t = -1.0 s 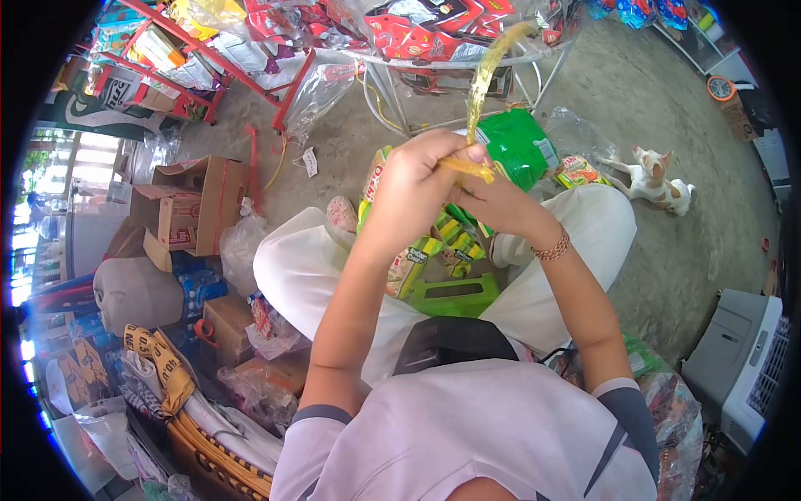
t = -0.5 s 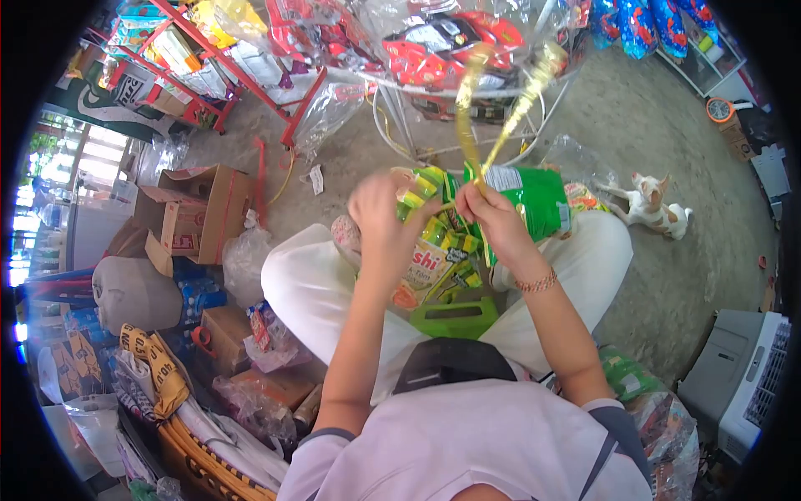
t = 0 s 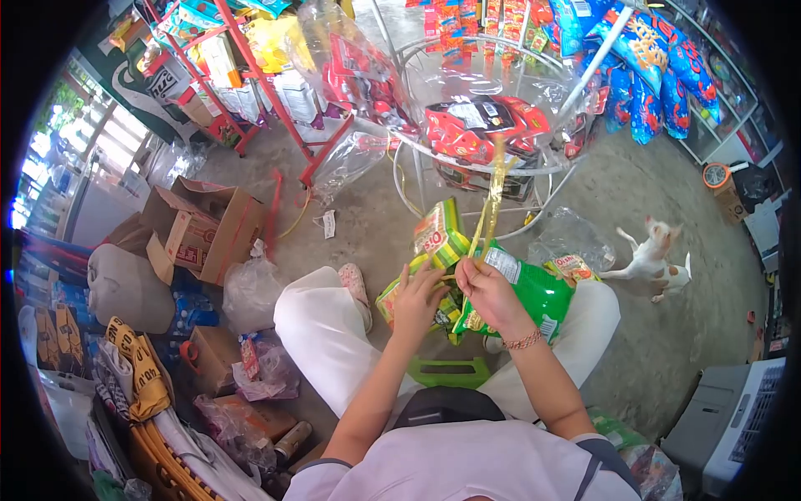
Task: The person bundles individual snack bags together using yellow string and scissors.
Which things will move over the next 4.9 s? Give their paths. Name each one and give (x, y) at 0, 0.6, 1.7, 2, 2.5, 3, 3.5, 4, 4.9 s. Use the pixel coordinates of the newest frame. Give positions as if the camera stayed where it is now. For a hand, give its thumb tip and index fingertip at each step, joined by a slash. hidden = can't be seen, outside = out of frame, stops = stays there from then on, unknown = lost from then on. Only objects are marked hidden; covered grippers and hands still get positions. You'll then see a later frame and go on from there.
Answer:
bundle of green Oishi snack bags on yellow string: (466, 282) (448, 269) (536, 217) (518, 252) (528, 242) (540, 244) (587, 226) (575, 205) (573, 198)
left hand: (444, 290)/(441, 272) (464, 250)/(471, 239) (530, 10)/(548, 22) outside outside outside unknown
right hand: (467, 260)/(464, 279) (450, 233)/(449, 234) (610, 54)/(596, 53) (590, 66)/(574, 70) (566, 19)/(555, 24) (600, 43)/(599, 59) (679, 75)/(675, 76) (630, 15)/(618, 7) outside

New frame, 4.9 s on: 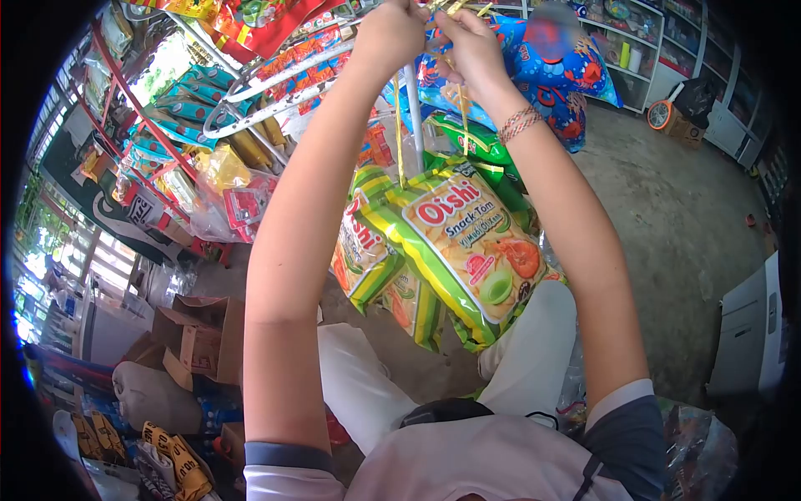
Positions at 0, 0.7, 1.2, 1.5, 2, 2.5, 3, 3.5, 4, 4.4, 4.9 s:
bundle of green Oishi snack bags on yellow string: (441, 238) (428, 187) (428, 179) (427, 174) (427, 165) (424, 173) (419, 186) stops
left hand: (418, 16)/(406, 15) outside unknown
right hand: (439, 19)/(430, 25) outside unknown

